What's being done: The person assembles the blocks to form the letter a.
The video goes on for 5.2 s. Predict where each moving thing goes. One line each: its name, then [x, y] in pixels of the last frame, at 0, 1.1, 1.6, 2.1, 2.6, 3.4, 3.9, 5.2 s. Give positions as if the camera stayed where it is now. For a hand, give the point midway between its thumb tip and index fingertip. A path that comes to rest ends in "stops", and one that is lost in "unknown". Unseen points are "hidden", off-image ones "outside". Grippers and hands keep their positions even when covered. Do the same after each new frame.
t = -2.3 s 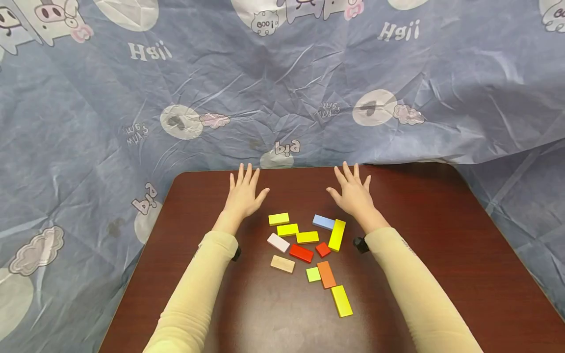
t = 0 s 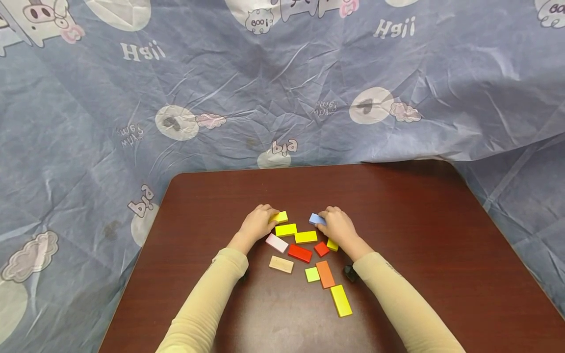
pale yellow block: [278, 217] [283, 208] stops
light blue block: [320, 220] [306, 205] [301, 204] stops
long yellow block: [334, 241] [334, 241] [334, 241] [334, 241] [334, 241] [335, 232] [332, 222] [318, 213]
left hand: [284, 218] [289, 207] stops
right hand: [324, 221] [313, 206] [307, 203] [307, 202] [313, 197] [341, 227] [340, 222] [323, 212]

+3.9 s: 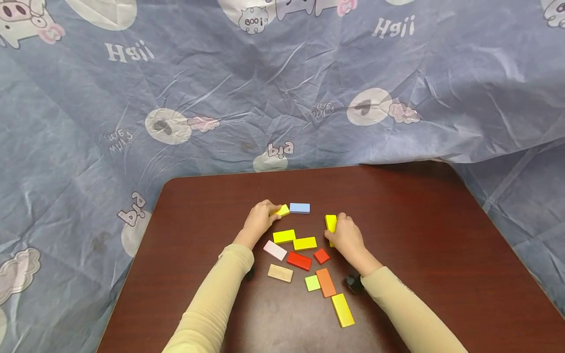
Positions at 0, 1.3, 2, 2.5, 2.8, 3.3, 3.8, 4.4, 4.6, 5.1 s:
long yellow block: [332, 228] [316, 218] stops
left hand: [287, 212] [287, 211] [286, 211] [286, 210] [292, 223] [293, 235] [289, 238] [289, 242] [289, 242] [310, 243]
right hand: [339, 227] [322, 217] stops

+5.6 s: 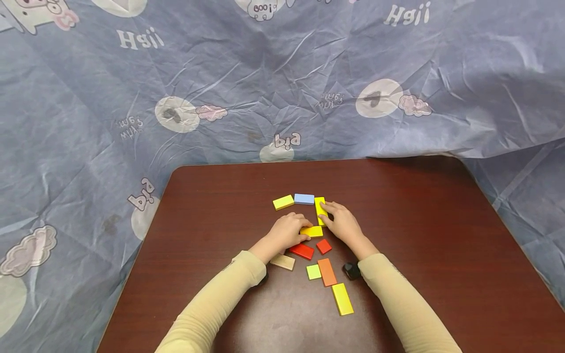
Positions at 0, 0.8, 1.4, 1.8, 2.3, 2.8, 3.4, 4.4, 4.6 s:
left hand: [318, 233] [317, 232] [312, 229] [297, 232] stops
right hand: [327, 210] [327, 210] [327, 211] [327, 211] [327, 211] [327, 210] [327, 210] [331, 241] [331, 249]

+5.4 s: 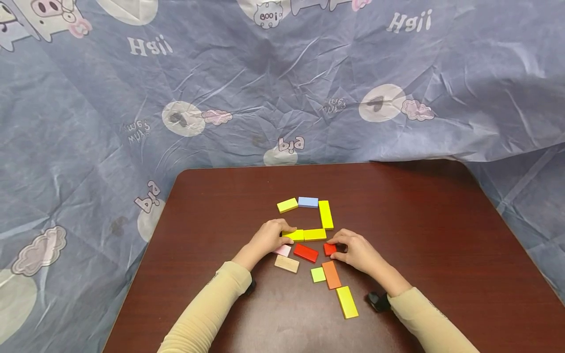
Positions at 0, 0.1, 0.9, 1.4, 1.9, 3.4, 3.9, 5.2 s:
small red square block: [330, 249] [332, 247] [332, 234] stops
orange block: [331, 275] [331, 275] [331, 275] [331, 275] [331, 275] [335, 264] [336, 252] [334, 249]
right hand: [336, 251] [337, 248] [337, 237] [338, 237] [339, 248] [339, 265] [340, 255] [338, 236]

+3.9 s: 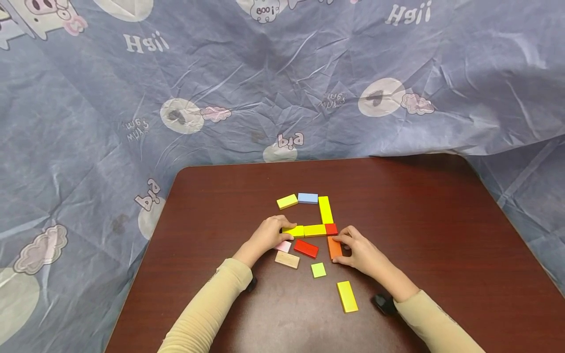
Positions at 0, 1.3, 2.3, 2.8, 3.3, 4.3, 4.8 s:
pale pink block: [282, 246] [282, 246] [282, 246] [279, 243] [279, 244] stops
left hand: [301, 231] [301, 231] [284, 228] [281, 239] [280, 243] stops
right hand: [340, 251] [338, 232] unknown

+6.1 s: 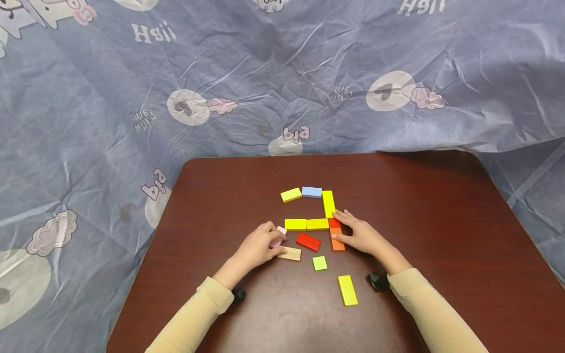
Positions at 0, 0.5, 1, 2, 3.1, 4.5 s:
red rectangular block: [308, 242] [308, 242] [308, 242] [308, 242] [309, 243] [310, 268]
small green square block: [320, 263] [320, 263] [320, 263] [320, 263] [320, 263] [320, 281]
left hand: [292, 246] [292, 256] [288, 259] [286, 259] [310, 241] [307, 269]

